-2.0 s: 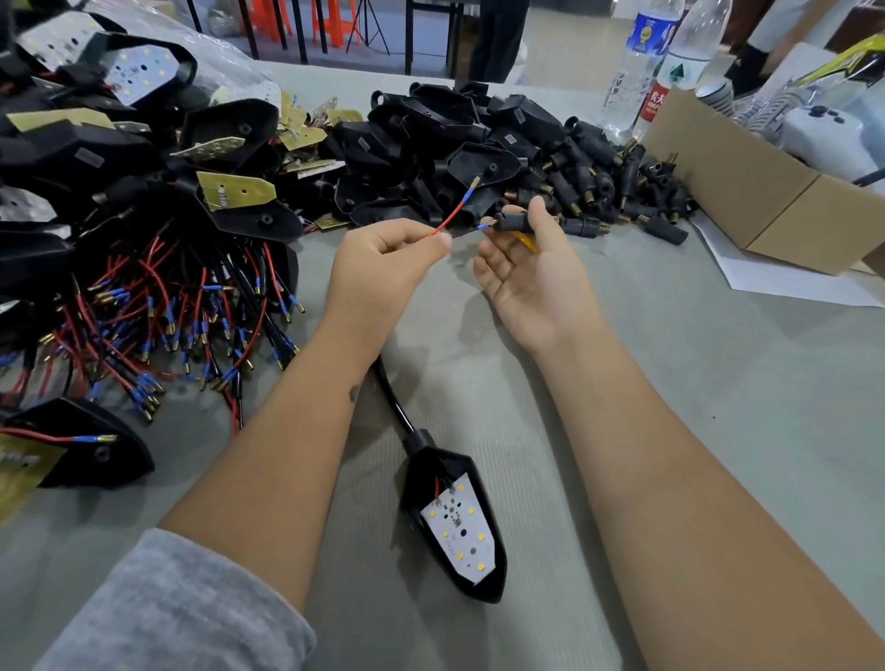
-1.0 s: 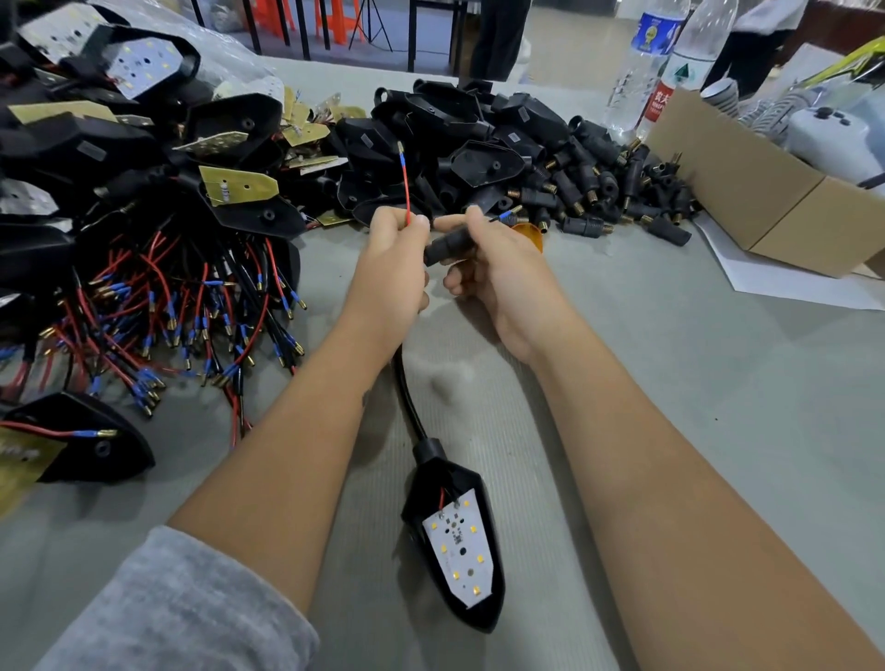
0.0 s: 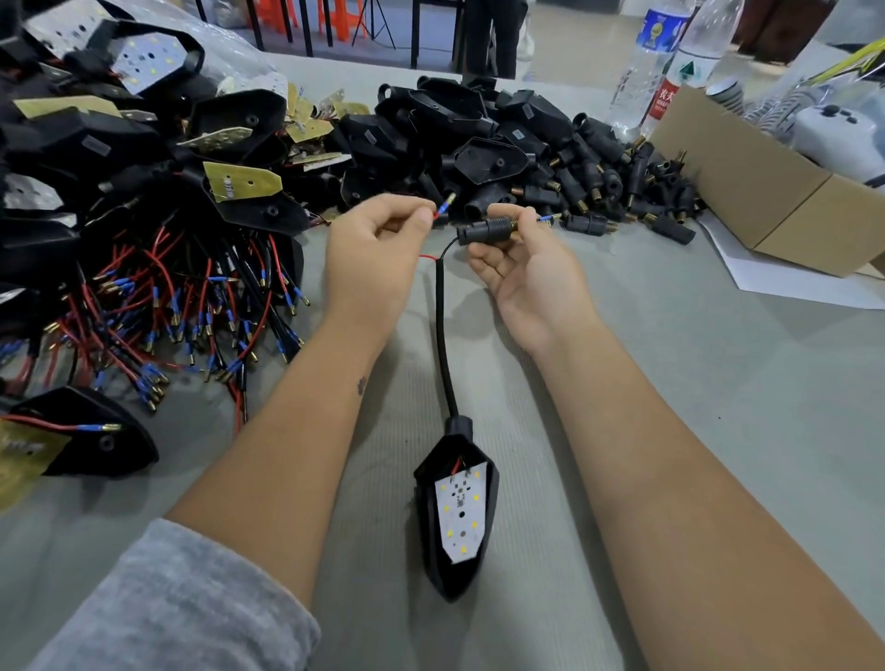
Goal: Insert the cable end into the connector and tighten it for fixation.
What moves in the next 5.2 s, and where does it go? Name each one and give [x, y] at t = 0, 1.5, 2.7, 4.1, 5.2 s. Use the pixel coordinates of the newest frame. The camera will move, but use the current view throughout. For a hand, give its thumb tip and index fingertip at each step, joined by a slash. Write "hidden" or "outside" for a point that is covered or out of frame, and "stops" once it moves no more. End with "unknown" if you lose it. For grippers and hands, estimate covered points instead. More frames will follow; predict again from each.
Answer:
left hand: [420, 213]/[435, 204] [441, 223]/[449, 221] [428, 227]/[435, 229] [430, 230]/[442, 220] [449, 242]/[459, 225]
right hand: [524, 214]/[489, 211] [508, 211]/[472, 212] [486, 219]/[481, 217] [478, 215]/[483, 215] [485, 211]/[487, 209]

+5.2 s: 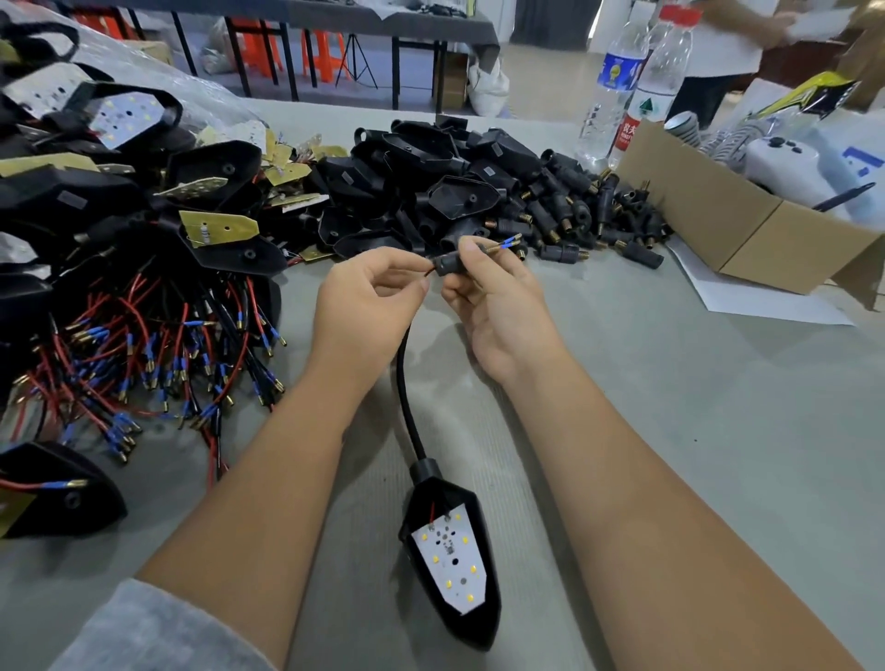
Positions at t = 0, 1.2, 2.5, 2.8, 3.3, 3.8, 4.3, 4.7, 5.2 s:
black lamp housing with LED board and cable: [449, 553] [440, 532] [386, 504] [386, 505] [387, 490] [385, 458] [387, 433] [390, 424] [395, 410]
black cylindrical connector: [451, 263] [458, 278] [452, 270] [456, 272] [458, 260] [469, 254] [481, 254] [456, 259] [478, 257]
left hand: [425, 278]/[433, 262] [445, 296]/[459, 303] [430, 271]/[436, 282] [431, 265]/[436, 274] [429, 266]/[444, 296] [439, 280]/[446, 302] [434, 292]/[442, 320] [436, 287]/[443, 315] [439, 291]/[452, 314]
right hand: [458, 247]/[459, 246] [457, 251]/[458, 256] [458, 258]/[450, 248] [459, 248]/[460, 255] [442, 254]/[444, 261] [449, 255]/[453, 245] [464, 250]/[467, 243] [438, 264]/[439, 254] [461, 255]/[465, 254]

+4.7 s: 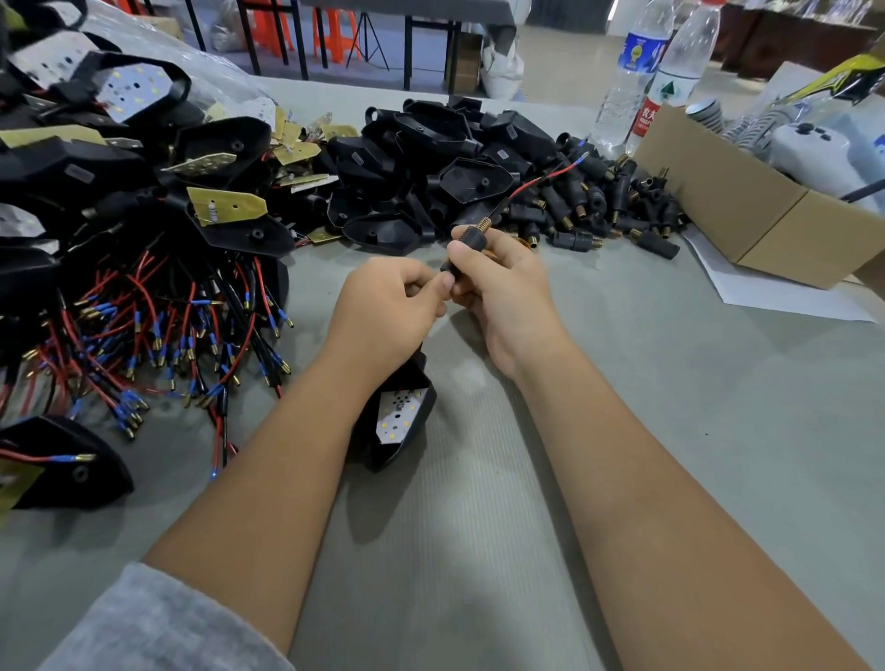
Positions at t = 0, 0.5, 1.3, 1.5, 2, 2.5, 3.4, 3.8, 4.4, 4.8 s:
black lamp housing with LED board and cable: [397, 410] [403, 396] [400, 366] [412, 346] [421, 322] [427, 308] [433, 299] [432, 305] [418, 291] [393, 219]
black cylindrical connector: [467, 245] [491, 243] [469, 247] [493, 239] [490, 240] [477, 244] [499, 233] [498, 234] [481, 243] [484, 233]
left hand: [446, 272]/[454, 301] [450, 276]/[463, 301] [439, 275]/[453, 296] [442, 270]/[458, 291] [443, 262]/[455, 267] [448, 290]/[442, 299] [446, 257]/[469, 235] [448, 267]/[464, 240] [422, 243]/[444, 260] [342, 204]/[391, 214]
right hand: [449, 249]/[451, 239] [473, 241]/[477, 240] [447, 249]/[453, 243] [473, 235]/[479, 233] [474, 234]/[480, 230] [459, 242]/[464, 240] [483, 227]/[490, 222] [483, 228]/[488, 221] [477, 231]/[475, 229] [498, 223]/[487, 228]

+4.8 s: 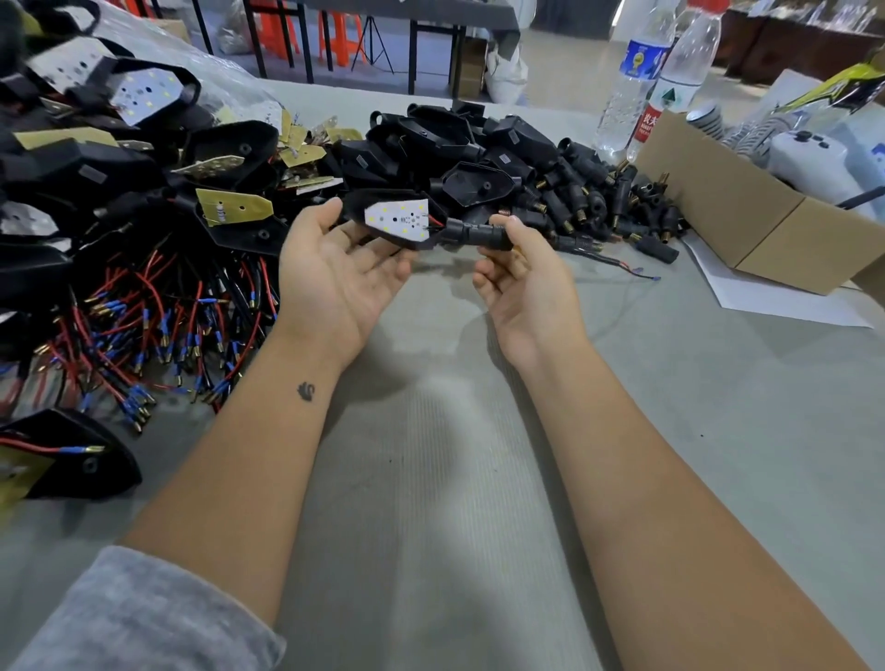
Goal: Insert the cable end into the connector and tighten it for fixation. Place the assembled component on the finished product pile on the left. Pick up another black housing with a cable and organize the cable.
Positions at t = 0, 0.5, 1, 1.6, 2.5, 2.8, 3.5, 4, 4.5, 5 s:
black lamp housing with LED board and cable: [396, 220] [366, 221] [319, 196] [149, 26] outside outside stops
black cylindrical connector: [484, 235] [460, 242] [419, 237] [317, 194] hidden hidden hidden hidden hidden hidden
LED board with black cable and red wires: hidden hidden hidden hidden hidden hidden hidden [249, 275] [360, 254] [328, 261]
left hand: [345, 205]/[394, 215] [391, 229]/[402, 230] [392, 220]/[411, 206] [302, 149]/[325, 159] outside [196, 146]/[227, 152] [204, 209]/[252, 177] [151, 177]/[207, 146] [233, 170]/[223, 194] [335, 196]/[353, 203]
right hand: [498, 225]/[487, 230] [498, 229]/[484, 243] [470, 245]/[434, 256] [374, 298]/[395, 318] outside [251, 274]/[224, 287] [308, 258]/[289, 260] [252, 256]/[228, 244] [380, 226]/[332, 214] [372, 279]/[343, 272]

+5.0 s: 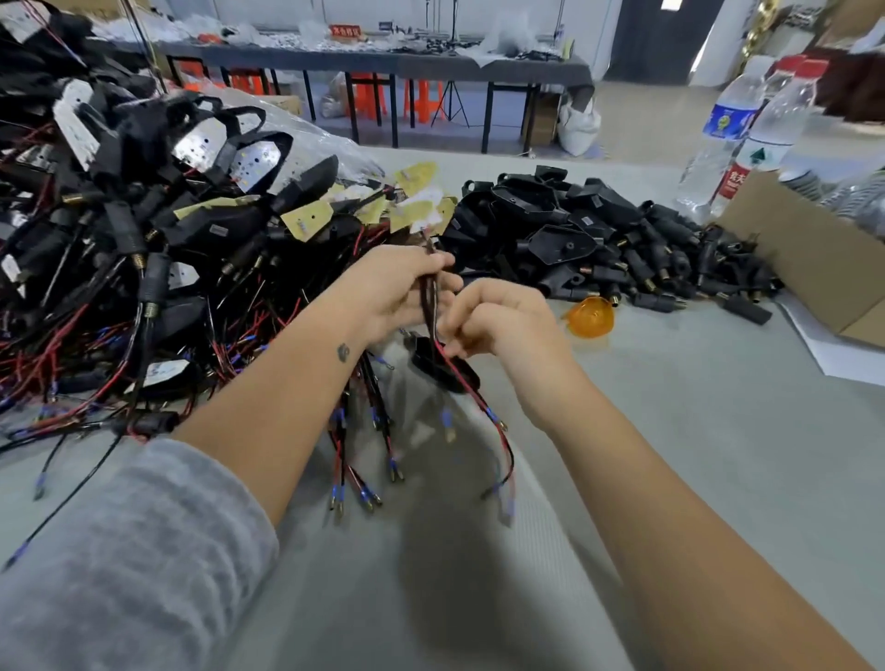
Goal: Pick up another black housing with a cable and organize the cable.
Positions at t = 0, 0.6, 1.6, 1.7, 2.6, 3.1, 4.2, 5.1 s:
LED board with black cable and red wires: [433, 315] [520, 301] [584, 270] [604, 293] [627, 308] [620, 298] [560, 303] [624, 317]
empty black lamp housing: hidden hidden [476, 288] [476, 288] [476, 288] [476, 288] [491, 317] [490, 299]
left hand: [439, 259]/[454, 265] [444, 282]/[457, 299] [397, 271]/[395, 260] [386, 282]/[386, 245] [512, 317]/[492, 343] [489, 331]/[519, 321] [500, 303]/[513, 288] [500, 299]/[507, 278]
right hand: [472, 333]/[452, 329] [518, 306]/[497, 305] [580, 283]/[564, 290] [599, 282]/[587, 285] [664, 290]/[655, 298] [572, 291]/[553, 290] [527, 310]/[502, 327] [507, 329]/[500, 334]

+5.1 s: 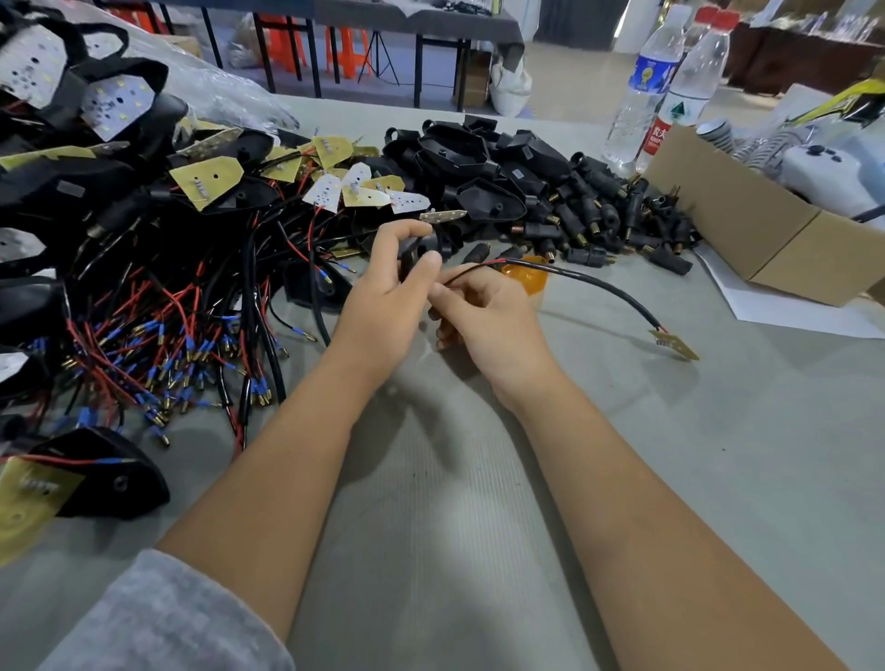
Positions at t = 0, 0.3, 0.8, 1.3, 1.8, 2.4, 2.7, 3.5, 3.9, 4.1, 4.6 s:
LED board with black cable and red wires: [556, 270] [557, 245] [578, 245] [568, 259] [577, 259] [562, 265] [550, 276] [460, 270] [434, 257] [386, 239] [369, 235]
empty black lamp housing: [416, 257] [412, 242] [438, 257] [443, 259] [475, 258] [484, 247] [451, 255] [432, 263] [459, 281] [439, 273] [425, 272]
left hand: [426, 256]/[432, 231] [399, 248]/[419, 213] [428, 286]/[458, 227] [421, 288]/[429, 250] [435, 277]/[440, 243] [445, 249]/[470, 235] [411, 241]/[424, 218] [357, 227]/[382, 228] [424, 257]/[445, 251] [374, 236]/[395, 229] [345, 230]/[364, 221]
right hand: [435, 289]/[429, 294] [455, 273]/[452, 283] [504, 253]/[494, 261] [464, 272]/[466, 264] [485, 264]/[490, 262] [460, 262]/[460, 256] [457, 278]/[447, 277] [479, 267]/[468, 272] [462, 270]/[466, 273] [476, 291]/[472, 269] [484, 282]/[469, 282]

